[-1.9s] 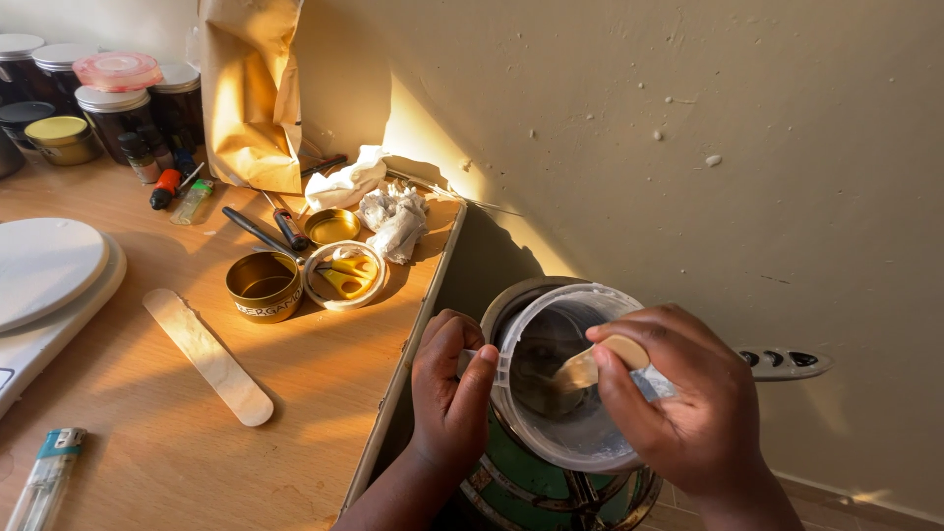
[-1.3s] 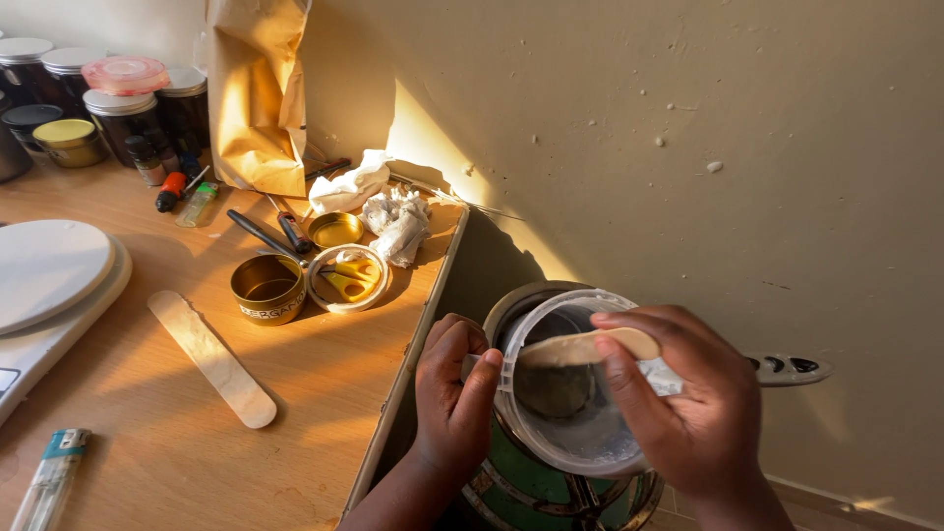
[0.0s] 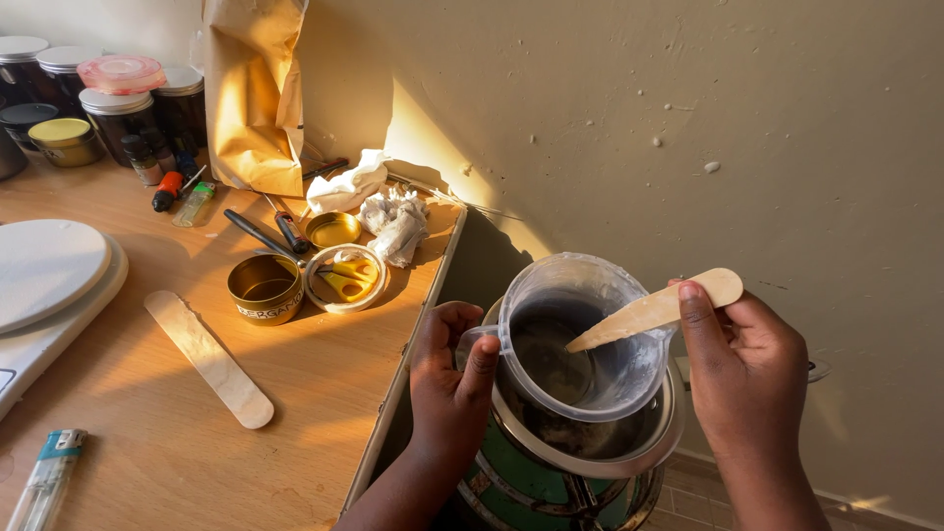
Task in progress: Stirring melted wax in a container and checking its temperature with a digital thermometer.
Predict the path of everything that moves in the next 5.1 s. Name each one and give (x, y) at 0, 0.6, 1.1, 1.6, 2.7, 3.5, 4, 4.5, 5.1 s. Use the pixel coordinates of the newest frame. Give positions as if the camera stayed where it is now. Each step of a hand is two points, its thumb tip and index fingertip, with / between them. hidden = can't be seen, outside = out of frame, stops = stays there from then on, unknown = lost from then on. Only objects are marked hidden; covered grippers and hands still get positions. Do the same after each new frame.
clear plastic measuring jug: (580, 339) (580, 344) (588, 348) (596, 355) (574, 339) stops
tapered wooden stirring stick: (655, 310) (674, 303) (665, 308) (678, 311) (632, 327) stops
left hand: (491, 338)/(478, 318) (504, 344)/(493, 335) (521, 351)/(505, 329) (519, 349)/(515, 325) (502, 332)/(492, 315) (488, 326)/(489, 297) (489, 322)/(484, 297) (491, 321)/(489, 305) (491, 320)/(489, 307)
right hand: (690, 288)/(673, 284) (716, 290)/(703, 282) (721, 281)/(693, 287) (725, 282)/(693, 288) (654, 295)/(634, 290) stops

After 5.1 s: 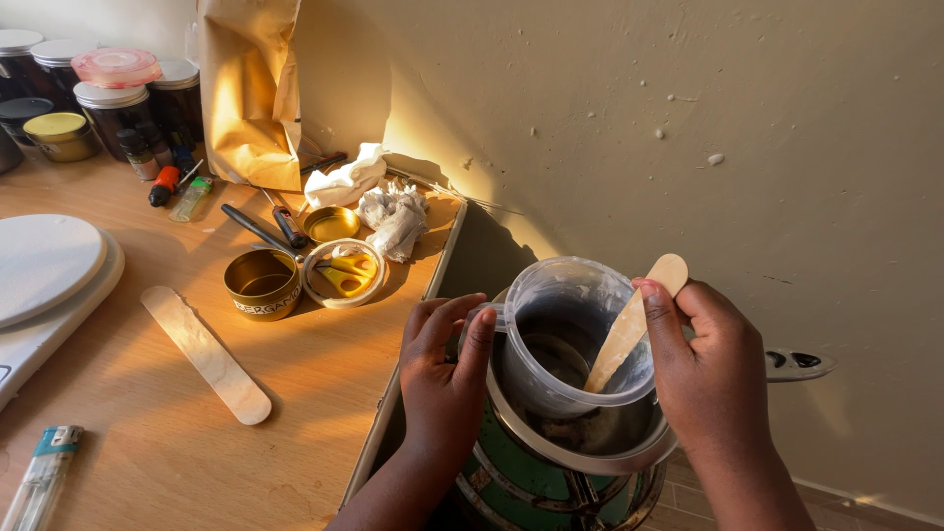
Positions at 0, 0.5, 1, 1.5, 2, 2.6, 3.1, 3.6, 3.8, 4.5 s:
right hand: (652, 289)/(634, 291) (654, 290)/(635, 291) (651, 290)/(633, 296) (651, 291)/(632, 302) (644, 293)/(632, 321) (638, 294)/(649, 347) (639, 293)/(652, 347) (635, 293)/(671, 350) (636, 294)/(672, 349) (636, 293)/(649, 345)

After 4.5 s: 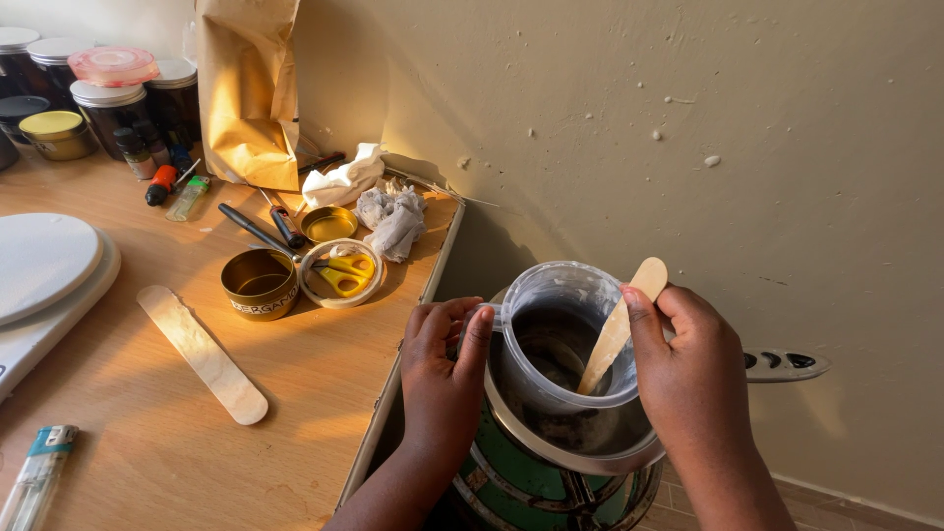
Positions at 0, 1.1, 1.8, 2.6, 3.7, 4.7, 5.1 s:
clear plastic measuring jug: (569, 339) (568, 342) (566, 345) (567, 346) (568, 346) (579, 344) (583, 363)
left hand: (488, 314)/(485, 307) (487, 313)/(484, 307) (487, 313)/(486, 313) (490, 314)/(486, 314) (489, 314)/(485, 315) (460, 325)/(478, 317) (468, 335)/(475, 360)
right hand: (633, 294)/(646, 345) (633, 295)/(663, 351) (630, 298)/(638, 345) (627, 298)/(625, 330) (627, 299)/(632, 338) (644, 306)/(628, 295) (652, 301)/(648, 296)

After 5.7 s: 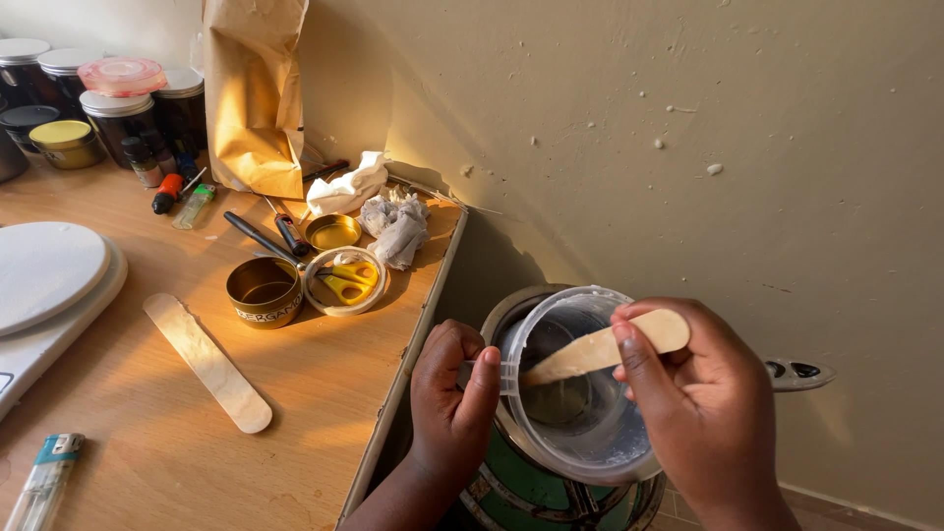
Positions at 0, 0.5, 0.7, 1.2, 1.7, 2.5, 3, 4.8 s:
clear plastic measuring jug: (590, 383) (591, 385) (591, 384) (591, 383) (594, 382) (574, 351) (567, 352) hidden
tapered wooden stirring stick: (602, 350) (592, 372) (620, 343) (590, 373) (654, 341) (754, 332) (339, 359) (221, 350)
left hand: (489, 349)/(480, 375) (491, 352)/(479, 377) (490, 351)/(480, 378) (490, 350)/(482, 377) (490, 346)/(484, 375) (471, 326)/(469, 364) (466, 324)/(464, 362) unknown
right hand: (625, 331)/(620, 323) (598, 353)/(586, 350) (626, 343)/(616, 335) (600, 362)/(585, 355) (664, 333)/(654, 327) (811, 305)/(808, 297) (320, 427)/(327, 459) (283, 233)/(308, 215)

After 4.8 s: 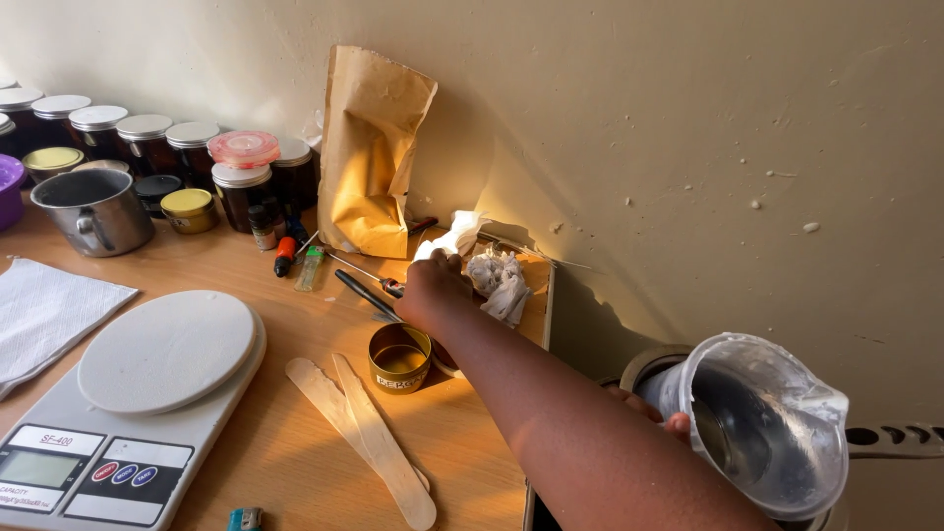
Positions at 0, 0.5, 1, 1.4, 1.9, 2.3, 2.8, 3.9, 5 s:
clear plastic measuring jug: hidden (783, 388) (776, 434) (766, 426) (762, 422) (763, 427) (756, 424) (763, 428) (770, 424)
digital probe thermometer: (392, 286) (505, 205) (938, 316) (933, 349) outside (824, 404) (790, 406) stops
right hand: (404, 300)/(421, 281) (517, 217)/(539, 207) outside outside outside (856, 381)/(852, 343) (813, 384)/(813, 351) stops

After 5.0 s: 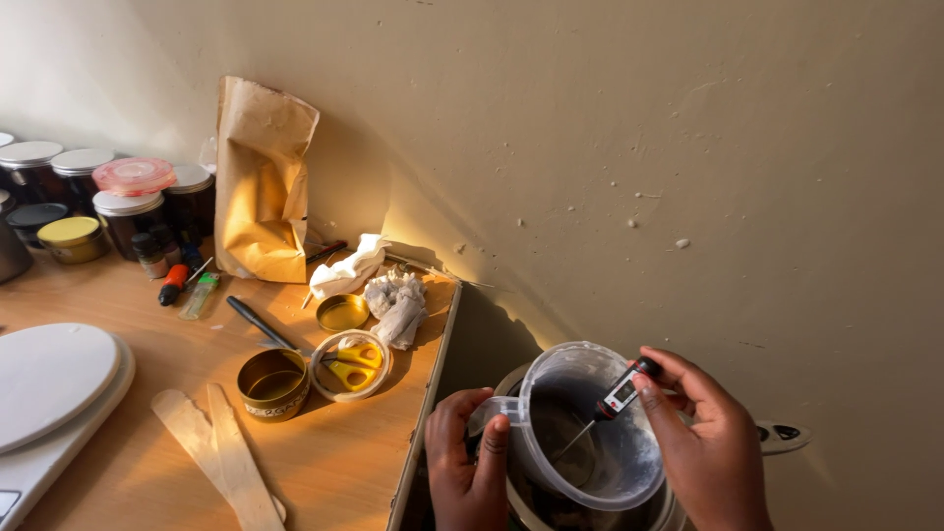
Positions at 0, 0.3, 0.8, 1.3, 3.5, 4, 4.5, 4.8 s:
digital probe thermometer: (611, 406) (610, 405) (612, 405) (614, 406) (628, 425) stops

